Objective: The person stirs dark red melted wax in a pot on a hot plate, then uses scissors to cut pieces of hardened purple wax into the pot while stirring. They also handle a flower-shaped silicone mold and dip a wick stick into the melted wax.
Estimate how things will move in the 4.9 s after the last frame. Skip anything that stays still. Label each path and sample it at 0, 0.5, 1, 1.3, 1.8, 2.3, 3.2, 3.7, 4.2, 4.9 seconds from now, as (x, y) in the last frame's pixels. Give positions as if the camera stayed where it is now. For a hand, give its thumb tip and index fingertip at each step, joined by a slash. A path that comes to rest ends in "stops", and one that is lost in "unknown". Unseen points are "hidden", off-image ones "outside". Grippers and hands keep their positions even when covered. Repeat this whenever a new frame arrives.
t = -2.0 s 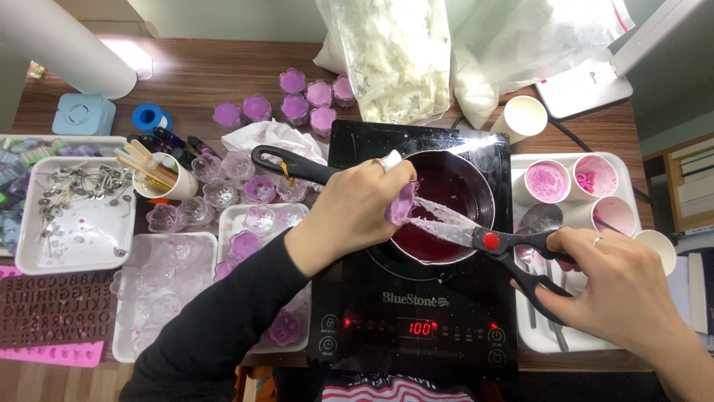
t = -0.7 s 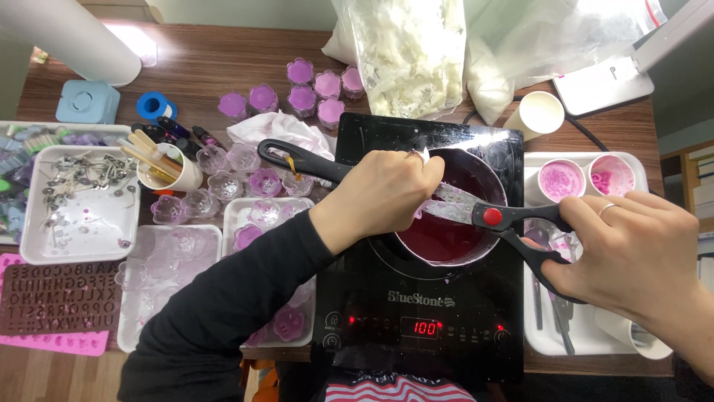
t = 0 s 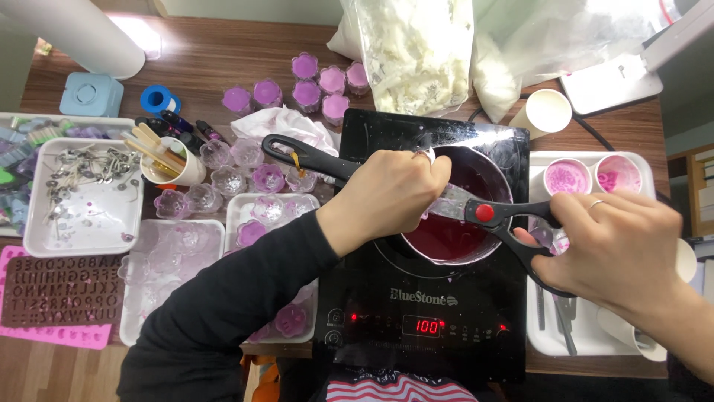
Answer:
black-handled scissors with red pivot: (485, 212) (488, 210) (484, 205) (487, 204) (491, 200) (496, 204) (509, 219) (509, 219) (512, 215) (520, 219)
flower-shaped mold with purple wax: (424, 210) (429, 205) (427, 202) (427, 199) (430, 197) (431, 200) (428, 200) hidden hidden hidden
left hand: (417, 184)/(420, 182) (420, 177)/(423, 178) (416, 178)/(421, 175) (423, 178)/(430, 170) (439, 214)/(430, 183) (424, 212)/(431, 183) (431, 216)/(429, 173) (430, 210)/(434, 176) (438, 192)/(445, 178) (438, 207)/(448, 174)
right hand: (523, 228)/(577, 236) (518, 231)/(575, 237) (524, 224)/(577, 238) (533, 223)/(583, 232) (536, 224)/(586, 227) (544, 230)/(596, 236) (525, 265)/(592, 257) (529, 268)/(597, 265) (533, 263)/(605, 260) (574, 264)/(598, 248)

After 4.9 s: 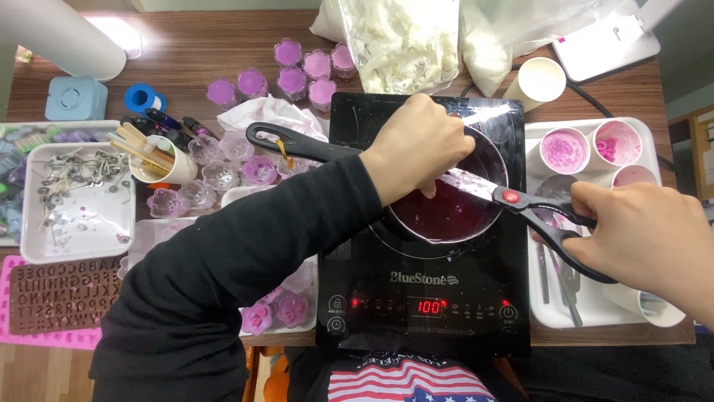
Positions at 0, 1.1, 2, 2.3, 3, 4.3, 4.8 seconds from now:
black-handled scissors with red pivot: (510, 198) (501, 192) (540, 190) (521, 193) (505, 199) (486, 190) (484, 190)
flower-shaped mold with purple wax: hidden hidden (428, 155) (421, 170) (419, 185) (424, 176) (424, 173)
left hand: (426, 191)/(433, 157) (427, 197)/(435, 141) (420, 179)/(437, 120) (416, 160)/(436, 139) (407, 160)/(414, 157) (409, 148)/(414, 144) (421, 146)/(441, 126)
right hand: (566, 240)/(590, 221) (566, 233)/(584, 213) (567, 246)/(619, 231) (596, 237)/(606, 214) (576, 237)/(589, 212) (537, 226)/(567, 211) (509, 230)/(570, 220)

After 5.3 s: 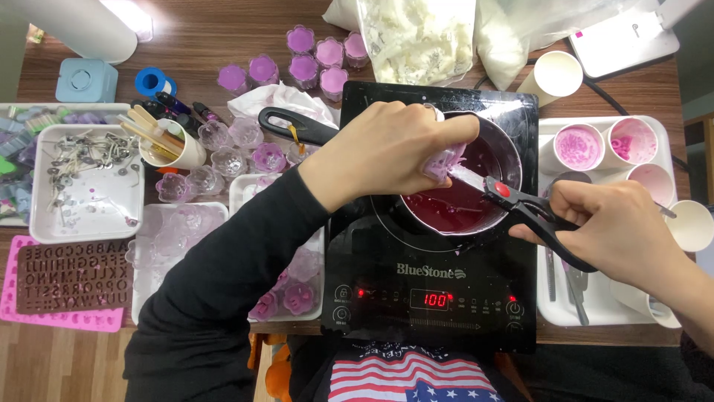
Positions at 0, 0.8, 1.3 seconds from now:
black-handled scissors with red pivot: (502, 191) (511, 198) (518, 189)
left hand: (445, 183)/(457, 135) (433, 184)/(477, 142) (427, 158)/(452, 134)
right hand: (512, 233)/(580, 232) (531, 241)/(608, 236) (548, 235)/(615, 232)

